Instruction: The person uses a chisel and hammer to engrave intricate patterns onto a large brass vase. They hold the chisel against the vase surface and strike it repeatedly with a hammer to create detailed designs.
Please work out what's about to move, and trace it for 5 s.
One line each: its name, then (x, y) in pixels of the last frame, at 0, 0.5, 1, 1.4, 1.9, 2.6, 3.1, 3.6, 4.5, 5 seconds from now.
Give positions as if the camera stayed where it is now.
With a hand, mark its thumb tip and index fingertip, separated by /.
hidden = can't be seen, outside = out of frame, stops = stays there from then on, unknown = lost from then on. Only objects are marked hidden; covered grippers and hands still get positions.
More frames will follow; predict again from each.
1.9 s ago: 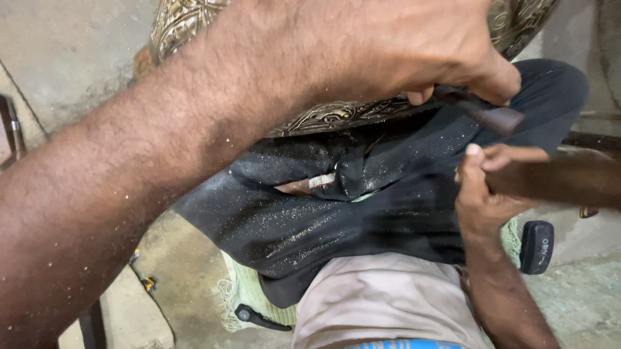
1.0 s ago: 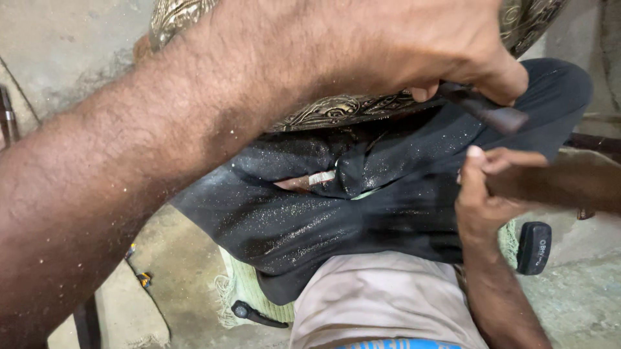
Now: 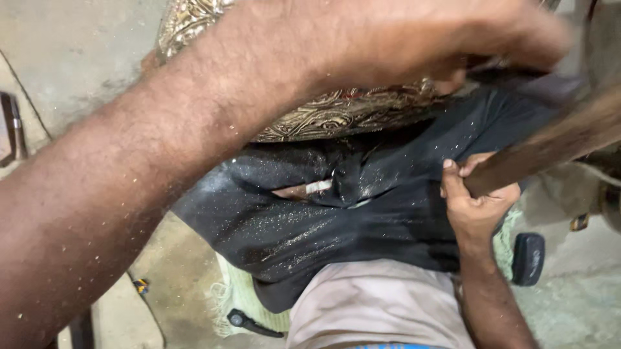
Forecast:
dark metal chisel: (524, 82) (487, 99) (482, 112) (473, 121) (485, 114) (474, 117) (479, 110) (475, 120) (474, 118) (463, 127)
wooden stick mallet: (548, 143) (513, 91) outside outside (561, 114) (592, 219) (512, 98) (562, 207) (549, 211) (551, 263)
left hand: (494, 81)/(534, 77) (464, 81)/(492, 75) (454, 98)/(516, 102) (448, 109)/(465, 104) (465, 89)/(519, 99) (432, 105)/(474, 94) (449, 103)/(486, 91) (436, 104)/(479, 94) (437, 105)/(473, 96) (427, 103)/(455, 113)
right hand: (448, 163)/(460, 173) (458, 158)/(472, 156) (468, 165)/(491, 172) (466, 160)/(489, 171) (457, 156)/(472, 163) (456, 159)/(475, 168) (457, 153)/(474, 159) (459, 163)/(482, 177) (466, 164)/(488, 175) (455, 168)/(470, 184)

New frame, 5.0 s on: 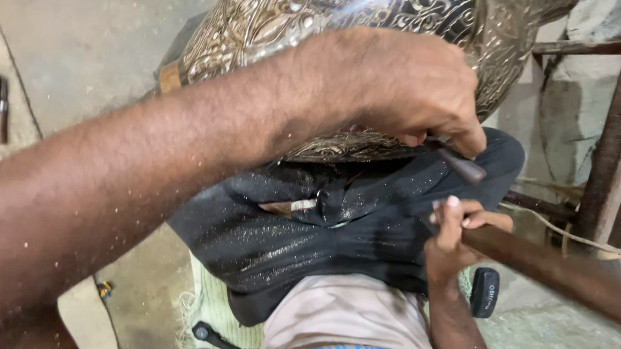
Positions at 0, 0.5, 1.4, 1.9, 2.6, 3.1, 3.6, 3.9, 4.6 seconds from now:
large engraved brass vase: (340, 50) (340, 50) outside (337, 4) (338, 26) (331, 25) (359, 40) stops
dark metal chisel: (456, 161) hidden hidden (3, 88) outside outside (68, 176) (73, 116) (466, 75)
wooden stick mallet: (543, 267) (426, 178) (377, 226) (377, 226) (377, 226) (377, 226) (377, 226) (436, 284) (589, 281)
right hand: (441, 197)/(454, 212) (401, 221)/(410, 219) outside outside outside outside (460, 162)/(485, 131) (389, 259)/(387, 222) (444, 254)/(447, 233)

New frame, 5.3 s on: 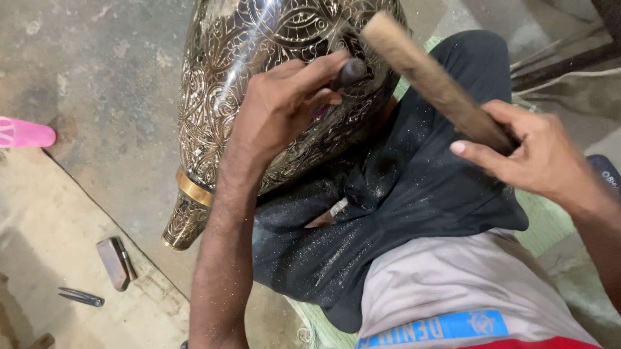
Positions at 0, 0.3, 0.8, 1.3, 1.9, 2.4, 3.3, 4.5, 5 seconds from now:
dark metal chisel: (344, 76) (349, 82) (345, 78) (343, 85) (340, 82) (334, 82) (337, 79) (337, 75) (296, 57)
wooden stick mallet: (441, 84) (422, 89) (491, 84) (502, 84) (479, 94) (416, 89) (465, 94) (513, 94) (435, 87)
left hand: (340, 98)/(344, 54) (341, 99)/(351, 58) (337, 98)/(345, 64) (319, 86)/(344, 66) (335, 102)/(339, 69) (327, 93)/(336, 63) (327, 96)/(337, 64) (325, 102)/(329, 65) (304, 77)/(293, 53)
right hand: (459, 150)/(471, 128) (452, 156)/(466, 126) (464, 133)/(472, 113) (494, 112)/(504, 108) (458, 128)/(475, 121) (449, 133)/(465, 117) (452, 126)/(466, 114) (448, 124)/(467, 112) (451, 131)/(467, 86)

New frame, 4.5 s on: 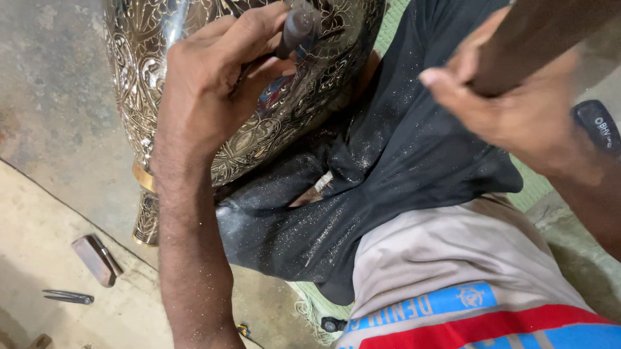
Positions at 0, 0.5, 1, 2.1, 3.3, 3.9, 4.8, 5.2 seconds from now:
dark metal chisel: (294, 34) (233, 14) (296, 34) (296, 41) (292, 49) (293, 44) (281, 50) (226, 37)
wooden stick mallet: (539, 34) (438, 33) (422, 34) (490, 17) (389, 36) (463, 30) (382, 40) (399, 32)
left hand: (284, 71)/(279, 21) (251, 41)/(227, 9) (292, 66)/(284, 11) (294, 72)/(283, 28) (293, 75)/(286, 29) (288, 76)/(280, 28) (282, 78)/(272, 34) (246, 63)/(230, 34)
right hand: (433, 82)/(454, 64) (437, 90)/(453, 32) (452, 90)/(462, 52) (445, 79)/(464, 65) (428, 80)/(447, 74) (432, 75)/(457, 64) (425, 82)/(442, 72) (432, 85)/(448, 64)

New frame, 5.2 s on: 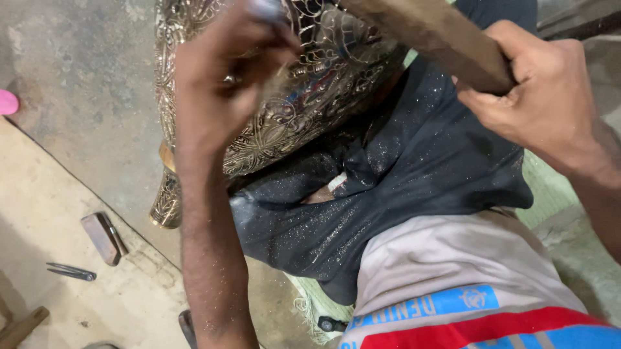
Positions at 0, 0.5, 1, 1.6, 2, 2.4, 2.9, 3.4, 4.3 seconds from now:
dark metal chisel: (272, 19) (339, 48) (341, 44) (334, 50) (325, 51) (323, 53) (326, 60) (325, 65) (173, 45)
wooden stick mallet: (437, 34) (435, 56) (462, 53) (457, 50) (465, 56) (446, 54) (411, 46) (404, 49) (540, 5)
left hand: (286, 49)/(278, 17) (326, 75)/(329, 27) (320, 75)/(323, 33) (302, 72)/(315, 34) (299, 68)/(311, 32) (306, 72)/(312, 39) (307, 75)/(314, 42) (305, 76)/(317, 51) (203, 55)/(140, 15)
right hand: (463, 90)/(482, 71) (457, 114)/(477, 85) (481, 92)/(496, 102) (455, 94)/(471, 60) (449, 100)/(473, 76) (438, 92)/(455, 66) (438, 87)/(452, 70) (445, 74)/(450, 48) (496, 66)/(517, 65)

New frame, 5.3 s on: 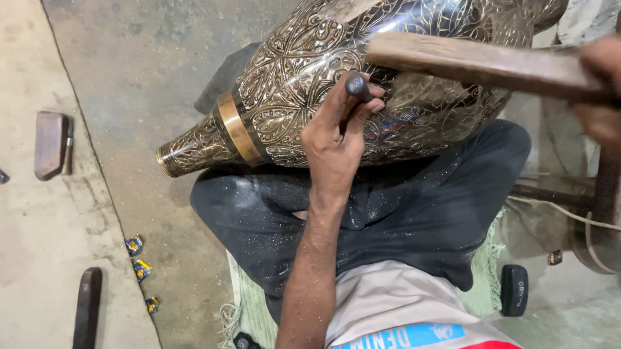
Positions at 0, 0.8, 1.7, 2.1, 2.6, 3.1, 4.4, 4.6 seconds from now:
dark metal chisel: (353, 95) (338, 90) (368, 71) (367, 78) (388, 58) (421, 117) (389, 34) (321, 19)
wooden stick mallet: (495, 66) (399, 22) (580, 47) (465, 56) (554, 62) (469, 126) (553, 151) (556, 164)
left hand: (369, 105)/(359, 73) (361, 99)/(349, 83) (363, 93)/(362, 57) (371, 94)/(365, 58) (378, 78)/(392, 52) (398, 104)/(432, 103) (377, 68)/(398, 40) (332, 47)/(322, 11)
right hand: (551, 108)/(550, 67) (525, 81)/(525, 53) (524, 105)/(533, 69) (522, 102)/(529, 71) (518, 130)/(533, 117) (471, 176)/(485, 165) (469, 161)/(489, 160) (476, 172)/(496, 171)

